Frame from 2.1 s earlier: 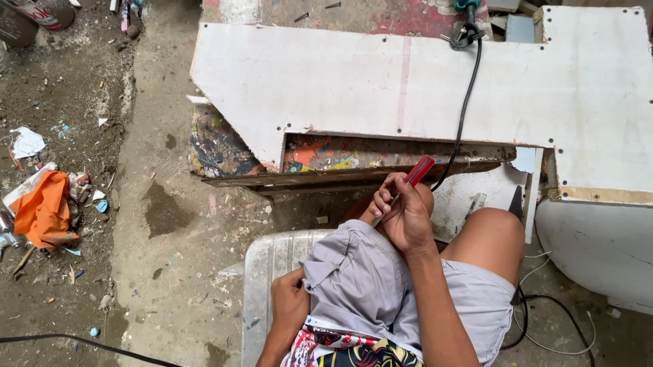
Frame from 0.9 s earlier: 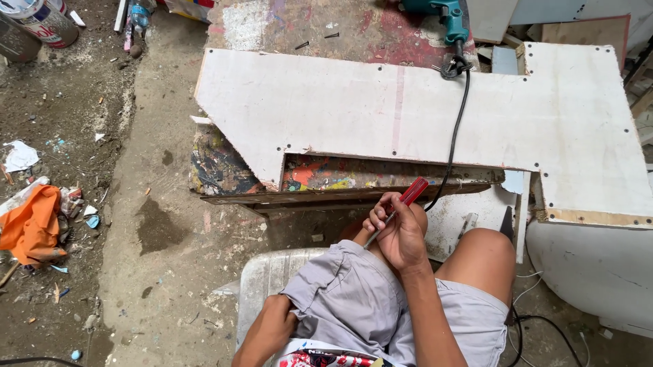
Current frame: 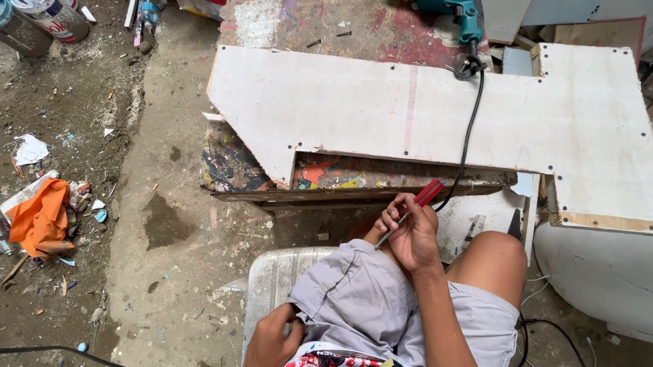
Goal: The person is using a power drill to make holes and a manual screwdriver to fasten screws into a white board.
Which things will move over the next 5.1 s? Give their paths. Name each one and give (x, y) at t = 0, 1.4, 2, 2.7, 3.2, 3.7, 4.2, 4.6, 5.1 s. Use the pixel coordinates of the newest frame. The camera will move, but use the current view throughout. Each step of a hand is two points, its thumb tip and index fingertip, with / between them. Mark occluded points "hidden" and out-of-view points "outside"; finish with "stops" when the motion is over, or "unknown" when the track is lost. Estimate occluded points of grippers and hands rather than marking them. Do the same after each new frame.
red-handled screwdriver: (410, 211) (388, 203) (288, 153) (264, 162) (267, 152) (271, 154) (276, 157) (267, 165) (263, 166)
left hand: (294, 324)/(295, 319) (286, 180)/(291, 172) (281, 176)/(284, 171) (279, 175)/(281, 170) (285, 181)/(283, 167) (289, 178)/(289, 172) (285, 177)/(289, 166) (281, 175)/(289, 171) (282, 176)/(287, 165)
right hand: (406, 196)/(398, 201) (400, 188)/(374, 191) (279, 159)/(285, 144) (264, 166)/(253, 146) (240, 161)/(278, 148) (262, 166)/(278, 150) (256, 157)/(289, 161) (277, 162)/(278, 155) (263, 164)/(278, 160)

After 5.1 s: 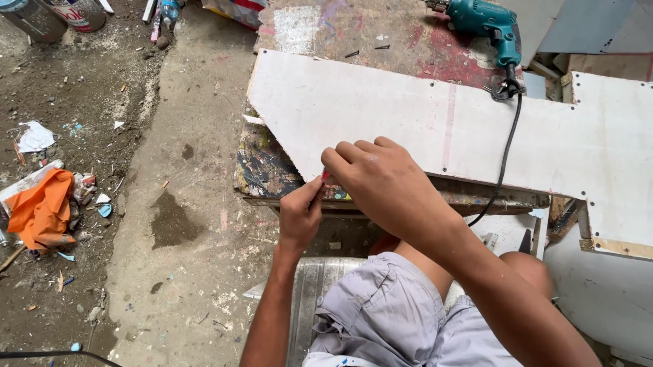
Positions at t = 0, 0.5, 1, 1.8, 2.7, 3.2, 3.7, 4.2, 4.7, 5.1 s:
red-handled screwdriver: (325, 176) (328, 161) (336, 171) hidden (324, 174) (321, 160) (319, 150) (330, 173) hidden hidden
left hand: (325, 185)/(330, 175) (332, 178)/(328, 159) (340, 181)/(338, 163) (322, 185)/(325, 180) (326, 187)/(328, 186) (321, 185)/(323, 188) (326, 183)/(329, 182) (322, 185)/(327, 183) (319, 184)/(326, 185) (320, 185)/(326, 189)
right hand: (327, 174)/(341, 171) (325, 166)/(339, 157) (329, 167)/(351, 171) (324, 178)/(336, 170) (327, 181)/(330, 164) (323, 170)/(326, 170) (338, 150)/(326, 122) (345, 168)/(332, 166) (335, 175)/(329, 166) (330, 173)/(334, 171)

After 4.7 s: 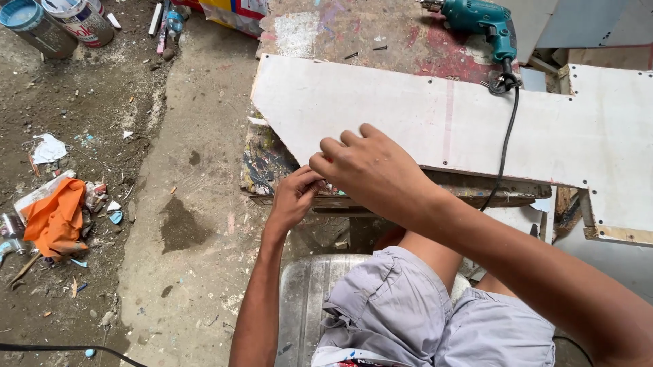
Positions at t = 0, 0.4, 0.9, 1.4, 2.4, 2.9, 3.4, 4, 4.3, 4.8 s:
red-handled screwdriver: hidden hidden hidden hidden hidden hidden (328, 181) (343, 172) stops
left hand: (323, 180)/(329, 181) (324, 181)/(329, 185) (323, 180)/(328, 186) (324, 183)/(330, 181) (331, 184)/(335, 180) (322, 180)/(332, 172) (316, 211)/(322, 207) (339, 227)/(341, 225) stops
right hand: (337, 168)/(331, 159) (332, 166)/(336, 163) (317, 164)/(343, 168) (317, 166)/(340, 161) (316, 158)/(345, 161) (333, 174)/(344, 167) (348, 185)/(362, 182) (341, 177)/(348, 178) stops

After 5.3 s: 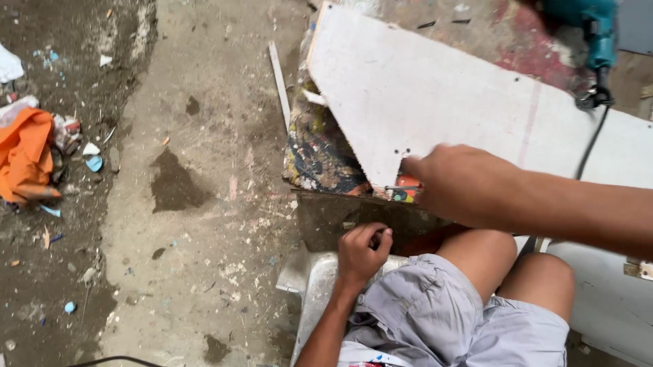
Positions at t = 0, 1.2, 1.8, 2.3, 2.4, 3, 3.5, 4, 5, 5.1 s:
red-handled screwdriver: (414, 188) hidden hidden (403, 194) hidden hidden hidden (399, 192) (404, 186) (394, 187)
left hand: (386, 232)/(385, 233) (367, 206)/(377, 138) (363, 201)/(376, 135) (365, 204)/(375, 137) stops
right hand: (425, 197)/(427, 188) (417, 200)/(411, 195) (416, 196)/(411, 196) (422, 194)/(419, 190) (419, 198)/(419, 199) (413, 206)/(421, 200) (422, 203)/(414, 195) (433, 197)/(425, 196) (421, 188)/(413, 184) (427, 196)/(420, 191)

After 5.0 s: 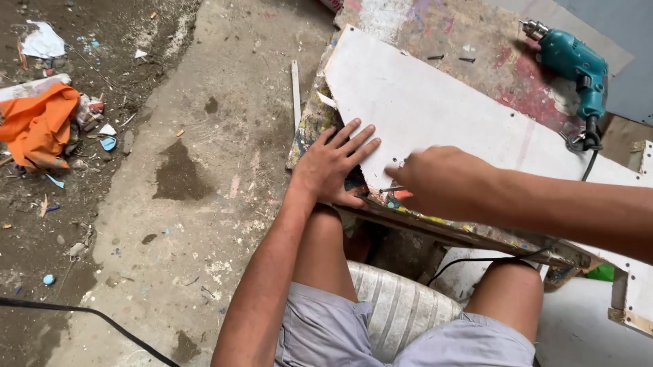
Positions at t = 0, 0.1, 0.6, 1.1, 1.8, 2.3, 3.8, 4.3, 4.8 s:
red-handled screwdriver: (399, 188) (390, 188) (402, 188) (414, 188) (402, 196) (396, 189) (399, 193) (408, 188) (401, 193)
right hand: (415, 191)/(408, 187) (419, 200)/(414, 194) (415, 196)/(408, 190) (410, 201)/(407, 189) (431, 199)/(410, 197) (422, 196)/(409, 196) (432, 192)/(413, 198) (407, 194)/(410, 196) (431, 199)/(405, 193)

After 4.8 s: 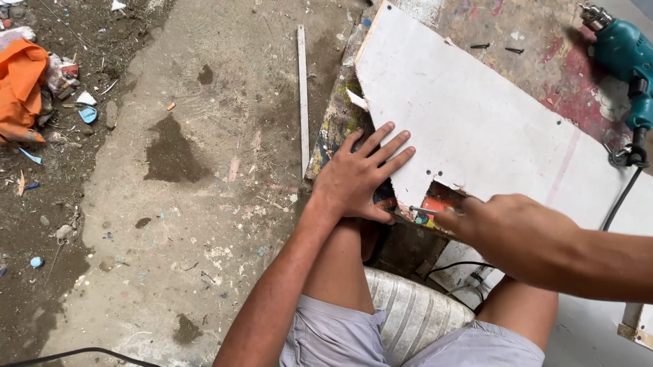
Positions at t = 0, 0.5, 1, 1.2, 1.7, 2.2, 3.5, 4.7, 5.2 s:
red-handled screwdriver: (433, 212) (436, 214) (445, 210) (443, 210) (438, 212) (436, 203) (540, 345) (420, 330) (420, 325)
white cut-out board: (575, 179) (575, 179) (575, 179) (575, 179) (575, 179) (575, 179) outside (610, 232) (602, 226)
left hand: (390, 223)/(413, 149) (389, 224)/(412, 150) (390, 224)/(414, 149) (391, 223)/(414, 148) (391, 220)/(414, 153) (390, 215)/(418, 152) (447, 255)/(421, 246) (394, 237)/(409, 236) (392, 234)/(411, 235)
right hand: (467, 224)/(437, 212) (481, 215)/(467, 204) (451, 217)/(482, 231) (444, 211)/(486, 228) (480, 223)/(478, 217) (441, 210)/(460, 210) (522, 340)/(519, 363) (423, 341)/(436, 347) (425, 336)/(433, 341)

